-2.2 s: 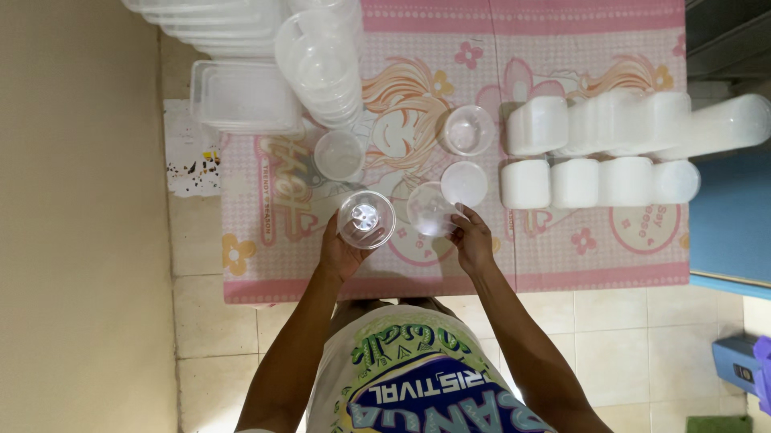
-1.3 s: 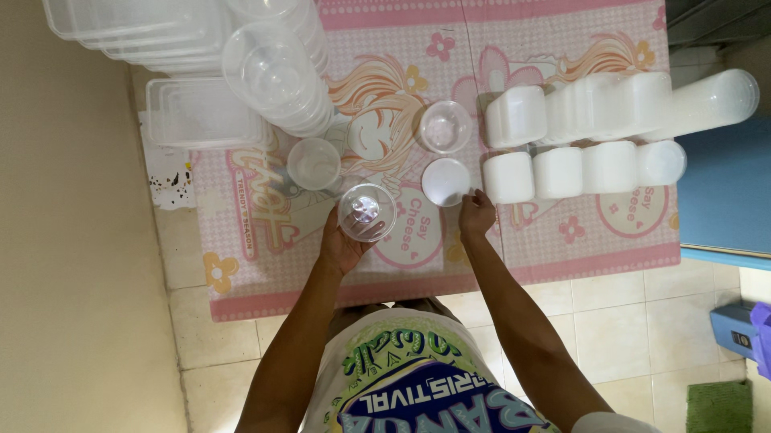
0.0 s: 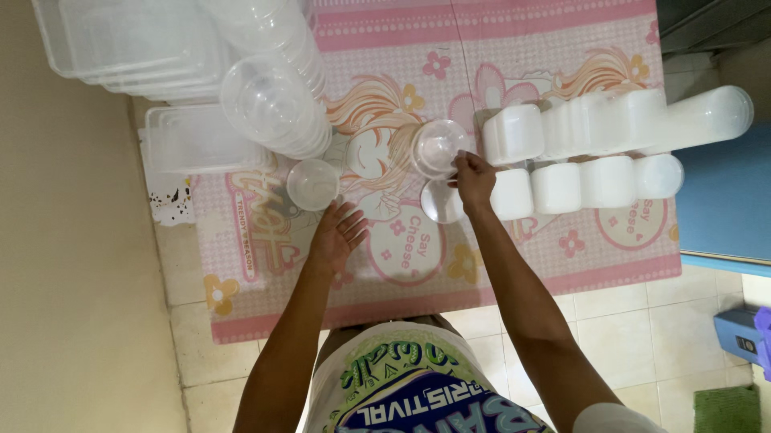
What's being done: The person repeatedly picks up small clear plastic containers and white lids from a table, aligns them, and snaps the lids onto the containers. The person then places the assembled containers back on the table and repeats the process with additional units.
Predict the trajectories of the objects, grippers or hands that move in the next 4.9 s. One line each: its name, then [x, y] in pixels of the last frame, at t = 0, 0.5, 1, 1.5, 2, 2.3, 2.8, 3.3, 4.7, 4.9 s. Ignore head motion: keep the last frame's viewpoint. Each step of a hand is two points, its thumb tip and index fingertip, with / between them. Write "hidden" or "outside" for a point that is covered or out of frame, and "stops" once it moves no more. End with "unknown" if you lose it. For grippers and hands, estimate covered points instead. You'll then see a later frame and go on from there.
clear round plastic container: [313, 185] [313, 185] [313, 185] [313, 185] [321, 197] [320, 206] [311, 218] [304, 221] [298, 226] [294, 226]
translucent round lid: [313, 184] [313, 184] [313, 184] [313, 184] [322, 194] [328, 203] [328, 214] [323, 216] stops
left hand: [334, 206]/[349, 205] [312, 212]/[324, 213] [304, 219]/[309, 217] [301, 204]/[296, 200] [309, 210]/[310, 207] [305, 219]/[302, 205] [305, 219]/[306, 199] [318, 230]/[308, 196] [308, 226]/[305, 200] [316, 232]/[310, 210]
right hand: [458, 156]/[455, 156] [465, 154]/[476, 143] [448, 151]/[462, 137] [343, 179]/[349, 175] [356, 196]/[354, 195] [365, 211]/[358, 207] [347, 207]/[345, 203] [326, 228]/[337, 184] [330, 232]/[332, 201] [330, 233]/[330, 207]

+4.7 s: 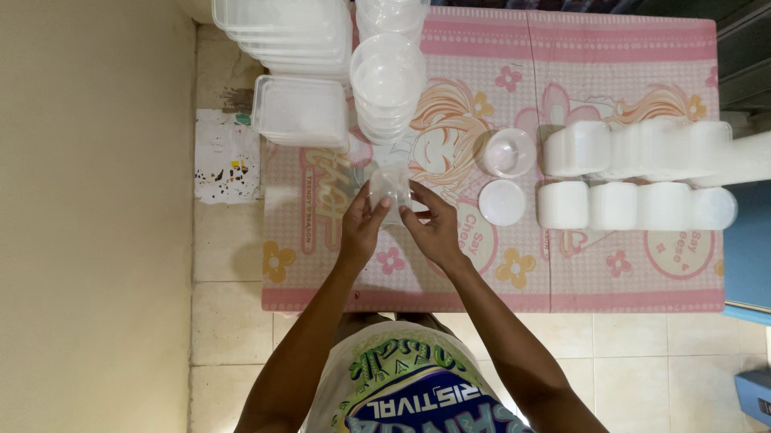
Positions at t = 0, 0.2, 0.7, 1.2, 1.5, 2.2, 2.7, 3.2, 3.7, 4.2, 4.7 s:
clear round plastic container: [388, 191] [385, 190] [375, 191] [375, 205] [386, 210] [421, 198] [446, 199] [495, 168] [503, 153] [512, 157] [512, 157]
translucent round lid: [404, 191] [403, 189] [426, 195] [440, 203] [460, 207] [494, 203] [503, 205] stops
left hand: [386, 199]/[381, 178] [392, 205]/[386, 187] [358, 201]/[361, 195] [344, 211]/[354, 204] [357, 214]/[366, 210] [392, 198]/[399, 198] [417, 195]/[420, 192] [431, 181]/[428, 176] [388, 194]/[388, 188] [356, 161]/[343, 151] [356, 95]/[358, 95]
right hand: [403, 209]/[408, 181] [402, 209]/[405, 186] [448, 191]/[435, 180] [463, 210]/[461, 206] [481, 219]/[478, 214] [512, 215]/[518, 216] [478, 199]/[466, 192] [515, 176]/[506, 175] [524, 161]/[533, 156] [492, 123]/[494, 116] [422, 72]/[425, 84]

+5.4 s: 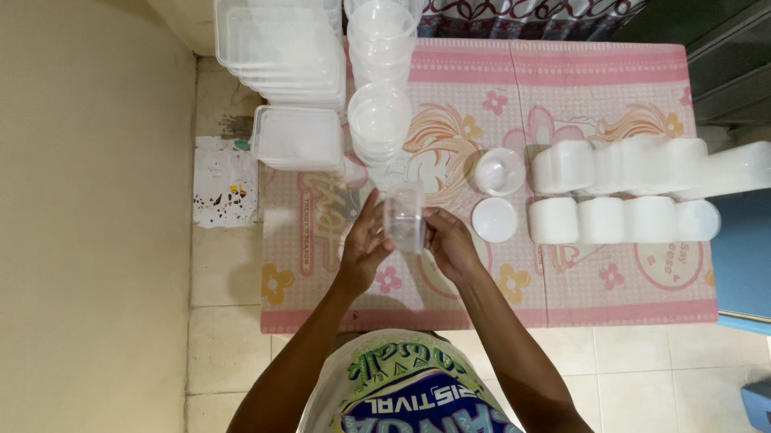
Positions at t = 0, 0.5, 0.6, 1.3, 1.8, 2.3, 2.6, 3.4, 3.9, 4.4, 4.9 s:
left hand: [396, 241]/[372, 191] [396, 233]/[375, 194] [396, 234]/[377, 196] [398, 234]/[375, 195] [385, 215]/[383, 205] [407, 237]/[375, 187] [400, 234]/[375, 187] [408, 238]/[382, 186] [399, 225]/[385, 192] [405, 229]/[383, 185] [397, 217]/[384, 187]
right hand: [427, 210]/[422, 216] [404, 255]/[415, 196] [400, 252]/[406, 198] [404, 251]/[403, 203] [413, 244]/[406, 201] [404, 238]/[400, 205] [410, 240]/[399, 214] [404, 241]/[415, 185] [415, 244]/[407, 194] [405, 242]/[417, 183] [407, 248]/[414, 188]

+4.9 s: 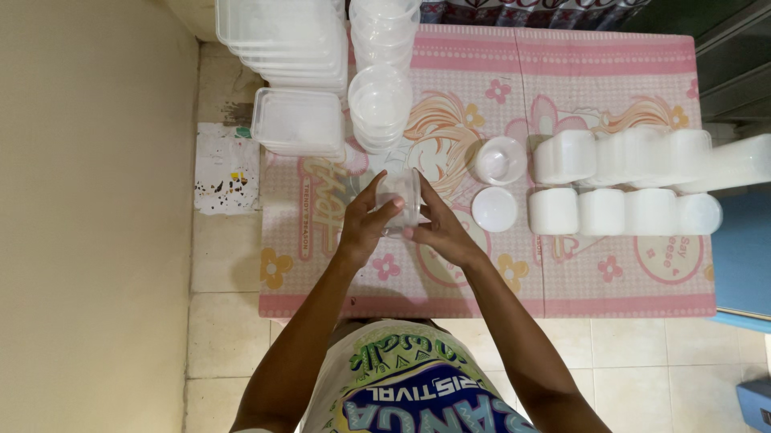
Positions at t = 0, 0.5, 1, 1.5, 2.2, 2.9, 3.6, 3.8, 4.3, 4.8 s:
clear round plastic container: [398, 200] [398, 194] [397, 196] [381, 197] [391, 203] [399, 201] [377, 202] [368, 212] [366, 228] [372, 233]
translucent round lid: [417, 198] [420, 193] [422, 196] [431, 198] [420, 203] [427, 199] [435, 200] [431, 203] [435, 210] [439, 219]
left hand: [398, 202]/[385, 172] [407, 209]/[383, 168] [399, 197]/[377, 166] [373, 198]/[372, 172] [411, 231]/[357, 171] [394, 201]/[394, 182] [337, 200]/[372, 185] [329, 202]/[369, 191] [331, 211]/[371, 213] [342, 215]/[369, 220]
right hand: [407, 233]/[416, 173] [406, 227]/[417, 167] [420, 228]/[414, 168] [447, 201]/[428, 180] [422, 207]/[419, 191] [409, 230]/[428, 174] [442, 209]/[430, 196] [440, 215]/[430, 207] [446, 224]/[454, 199] [450, 232]/[456, 206]

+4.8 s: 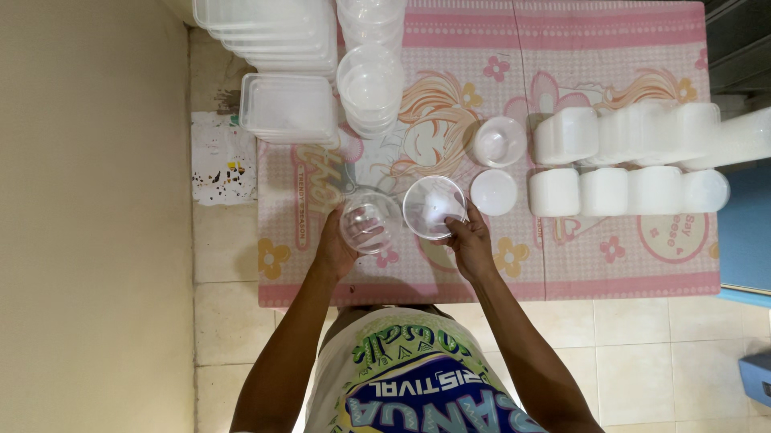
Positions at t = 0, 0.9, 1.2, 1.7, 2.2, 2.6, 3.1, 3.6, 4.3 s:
clear round plastic container: [369, 223] [392, 205] [398, 200] [400, 198] [421, 197] [454, 172] [500, 145] [498, 150] [503, 142]
translucent round lid: [435, 207] [478, 202] [492, 195] [490, 192] [497, 192] stops
left hand: [337, 205]/[364, 209] [363, 195]/[371, 199] [370, 192]/[380, 198] [372, 190]/[381, 193] [387, 186]/[398, 190] [392, 181]/[399, 183] [371, 186]/[382, 189] stops
right hand: [447, 220]/[453, 193] [491, 218]/[496, 202] [502, 209]/[510, 199] [503, 207]/[519, 203] [455, 194]/[446, 186] [488, 173]/[473, 169] [522, 151]/[521, 152] [520, 160]/[518, 169] [518, 155]/[522, 156]

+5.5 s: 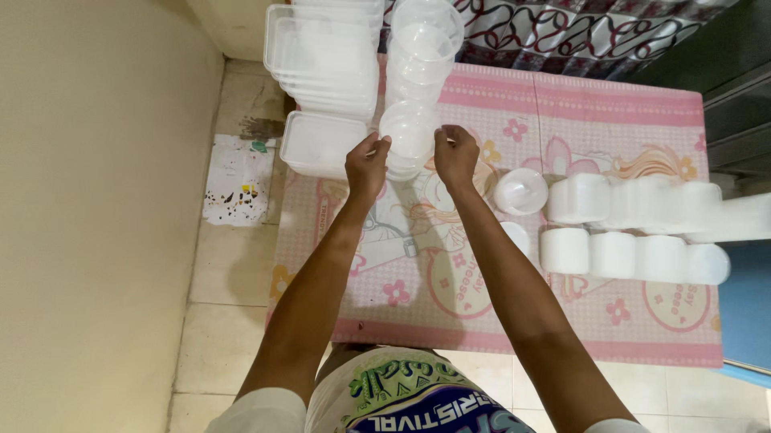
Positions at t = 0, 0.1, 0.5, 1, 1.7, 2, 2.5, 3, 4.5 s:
clear round plastic container: [408, 133] [412, 132] [419, 151] [405, 258] [408, 250] [407, 254] [415, 252] [414, 258] [411, 250]
translucent round lid: [408, 129] [412, 127] [420, 146] [422, 259] [428, 249] [427, 254] [436, 252] [435, 261] [438, 248]
left hand: [388, 140]/[378, 135] [393, 135]/[382, 130] [391, 169]/[385, 156] [406, 274]/[387, 222] [413, 267]/[392, 220] [408, 260]/[395, 220] [420, 274]/[401, 219] [424, 275]/[406, 226] [406, 256]/[387, 216]
right hand: [439, 129]/[443, 127] [442, 128]/[443, 128] [452, 154]/[446, 158] [430, 249]/[418, 250] [419, 278]/[425, 229] [415, 288]/[434, 221] [423, 287]/[436, 217] [424, 277]/[428, 221] [428, 281]/[437, 217]

